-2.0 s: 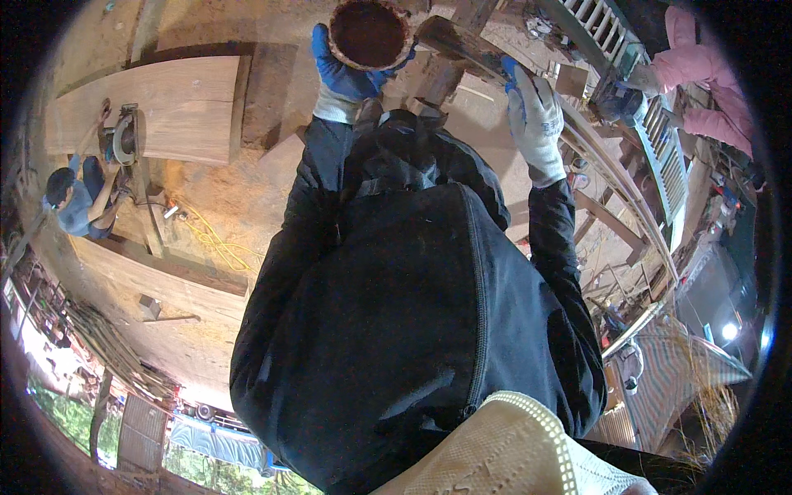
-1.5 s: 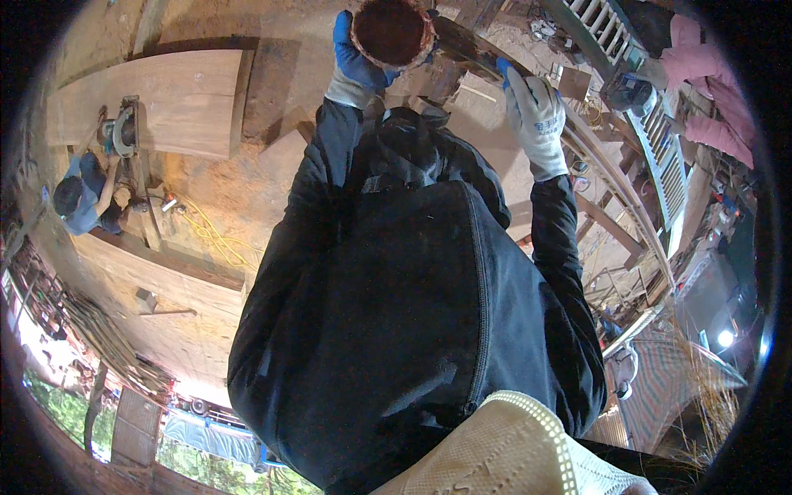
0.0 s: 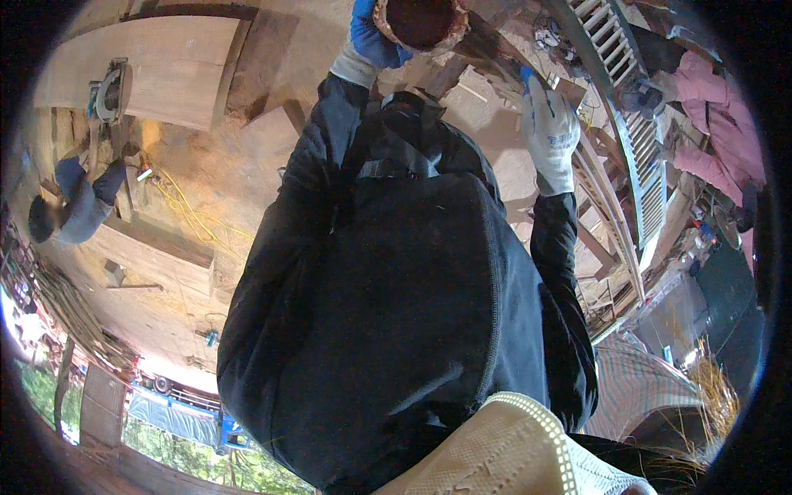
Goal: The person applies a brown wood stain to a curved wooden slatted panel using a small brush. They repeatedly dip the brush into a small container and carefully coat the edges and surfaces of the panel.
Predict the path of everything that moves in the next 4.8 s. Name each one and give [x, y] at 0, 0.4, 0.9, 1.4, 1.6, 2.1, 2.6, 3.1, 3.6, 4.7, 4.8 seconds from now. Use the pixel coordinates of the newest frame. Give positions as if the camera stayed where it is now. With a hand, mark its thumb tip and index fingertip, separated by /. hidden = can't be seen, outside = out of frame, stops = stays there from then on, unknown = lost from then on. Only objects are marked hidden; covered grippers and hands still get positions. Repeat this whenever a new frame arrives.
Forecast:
small round container of brown stain: [421, 19] [427, 20] [431, 20] [430, 20] [430, 18] [432, 19] [433, 20] [425, 19] [405, 25] stops
small flat metal-bladed applicator: [511, 69] [514, 69] [515, 68] [521, 68] [518, 62] [526, 52] [522, 56] [575, 56] [531, 63] [499, 47] [502, 48]
right hand: [525, 94]/[525, 75] [529, 96]/[531, 71] [530, 95]/[528, 73] [541, 94]/[537, 74] [542, 90]/[534, 66] [553, 84]/[542, 59] [560, 83]/[539, 63] [580, 83]/[586, 62] [539, 95]/[547, 69] [522, 78]/[518, 53] [524, 77]/[520, 52]

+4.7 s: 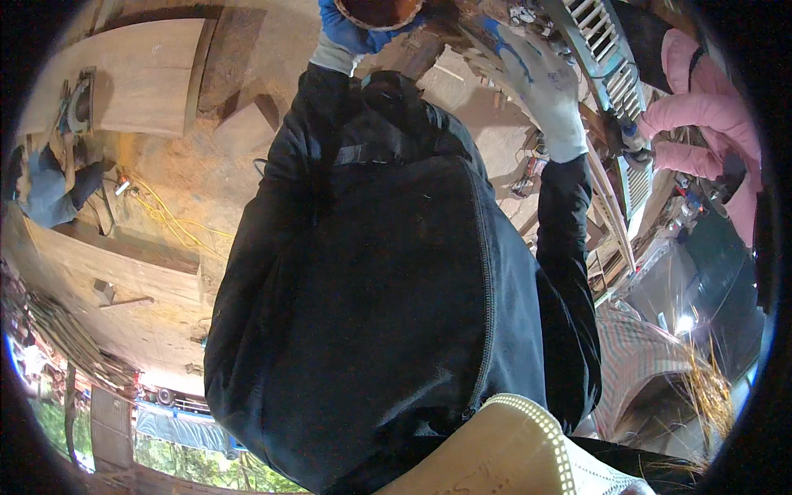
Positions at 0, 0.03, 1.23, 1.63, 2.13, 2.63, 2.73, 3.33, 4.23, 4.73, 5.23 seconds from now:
small round container of brown stain: [380, 7] [381, 7] [391, 8] [325, 6] [349, 104] [467, 166] [497, 162] [639, 123] [603, 135] stops
small flat metal-bladed applicator: [478, 20] [481, 20] [615, 81] [617, 122] [625, 149] [633, 156] hidden hidden [590, 190] [588, 185] [592, 192]
left hand: outside outside outside outside [330, 64]/[391, 62] [483, 130]/[512, 149] [505, 137]/[530, 152] [648, 113]/[638, 143] [613, 122]/[604, 154] [618, 126]/[608, 154] [614, 118]/[608, 157]
right hand: [504, 51]/[499, 25] [505, 49]/[501, 24] [610, 104]/[613, 91] [611, 130]/[615, 125] [616, 158]/[624, 155] [624, 169]/[636, 164] [636, 188]/[642, 180] [630, 201]/[632, 193] [574, 194]/[587, 199] [572, 192]/[578, 195] [575, 199]/[587, 201]

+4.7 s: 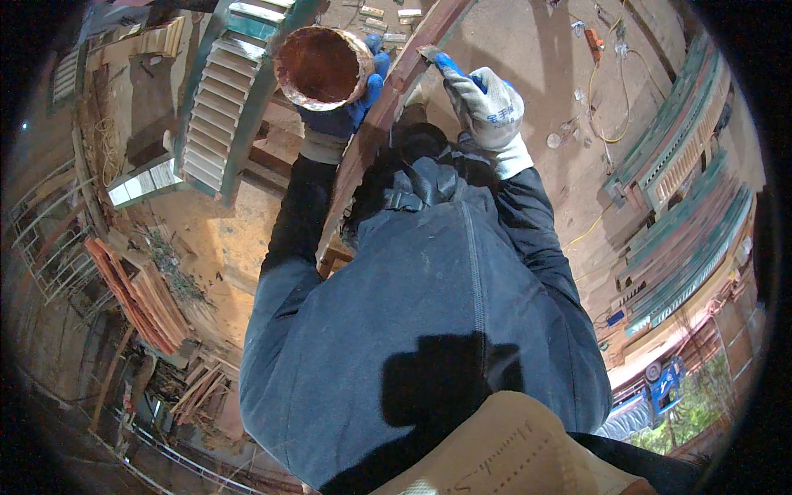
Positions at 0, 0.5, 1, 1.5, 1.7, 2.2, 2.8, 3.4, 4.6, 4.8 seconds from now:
small round container of brown stain: [323, 67] [326, 67] hidden hidden hidden [318, 65] [340, 62] [359, 60] [355, 74] [357, 73]
small flat metal-bladed applicator: [431, 54] [437, 54] [427, 61] [430, 50] [440, 50] [455, 75] [361, 70] [353, 71] [360, 96] [359, 97]
right hand: [450, 86]/[451, 81] [458, 91]/[451, 75] [451, 94]/[441, 74] [455, 89]/[453, 75] [458, 88]/[455, 68] [470, 108]/[470, 88] [402, 74]/[400, 54] [364, 59]/[376, 49] [376, 83]/[373, 71] [379, 83]/[375, 70]

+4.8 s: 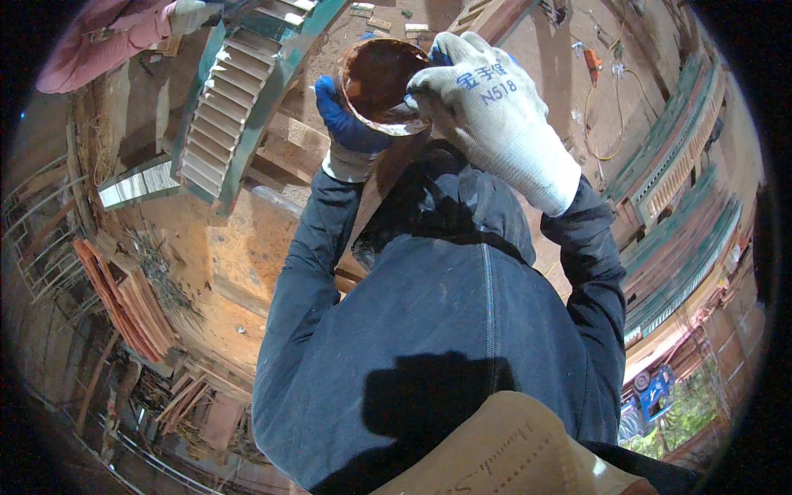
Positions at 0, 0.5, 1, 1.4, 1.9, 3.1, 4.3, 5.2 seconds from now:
small round container of brown stain: [385, 84] [393, 82] [385, 75] [376, 70] [362, 68] [369, 68] stops
small flat metal-bladed applicator: [402, 110] [419, 98] [450, 127] [506, 103] [467, 77] [469, 74] [471, 66] [468, 92]
left hand: [313, 81]/[376, 46] [323, 80]/[379, 48] [374, 89]/[364, 42] [407, 84]/[353, 38] [408, 82]/[351, 43] [415, 83]/[367, 45] [412, 81]/[357, 43] [409, 86]/[359, 43]
right hand: [424, 98]/[420, 84] [450, 84]/[438, 75] [482, 127]/[472, 125] [517, 118]/[501, 107] [504, 97]/[486, 79] [510, 93]/[499, 81] [509, 86]/[497, 75] [509, 104]/[492, 91]

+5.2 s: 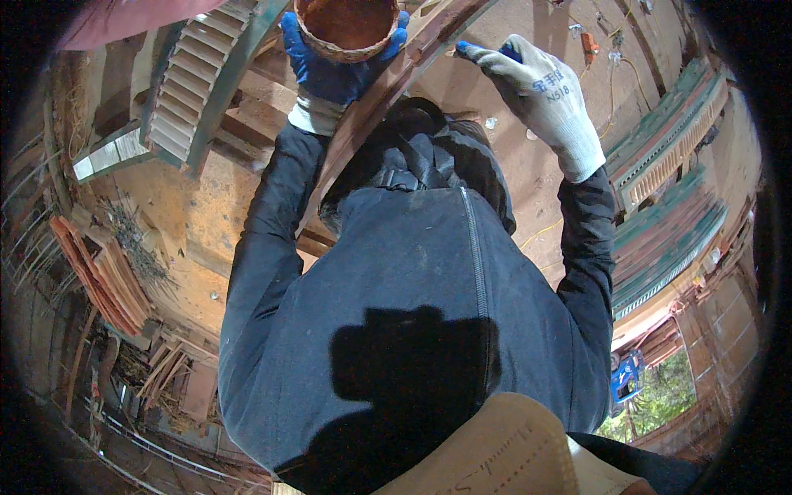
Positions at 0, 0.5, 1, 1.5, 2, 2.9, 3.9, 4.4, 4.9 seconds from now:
small round container of brown stain: [346, 20] [346, 22] [339, 23] [338, 21] [337, 21] [339, 22] [338, 20] [330, 18] [319, 4]
small flat metal-bladed applicator: [453, 52] [448, 52] [438, 55] [439, 42] [439, 44] [424, 41] [429, 35] [477, 40] [509, 38]
left hand: [388, 42]/outside [390, 39]/outside [391, 40]/outside [387, 35]/outside [385, 36]/outside [384, 39]/outside [388, 37]/outside [372, 30]/outside [300, 4]/outside
right hand: [498, 68]/[480, 53] [489, 82]/[475, 65] [478, 84]/[468, 72] [480, 67]/[470, 56] [482, 73]/[469, 62] [467, 65]/[448, 51] [478, 63]/[460, 48] [499, 70]/[488, 49] [525, 56]/[499, 31]

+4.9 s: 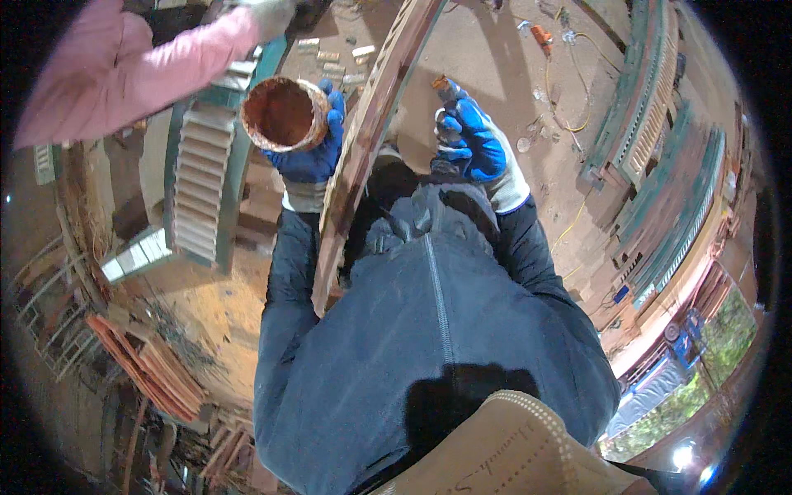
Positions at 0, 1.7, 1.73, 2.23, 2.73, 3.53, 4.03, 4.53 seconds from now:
small round container of brown stain: [285, 114] outside outside outside outside outside outside outside
small flat metal-bladed applicator: [447, 90] outside outside outside hidden outside outside hidden
left hand: [269, 120]/[315, 82] outside outside outside outside outside outside outside
right hand: [465, 103]/[437, 86] outside outside outside unknown

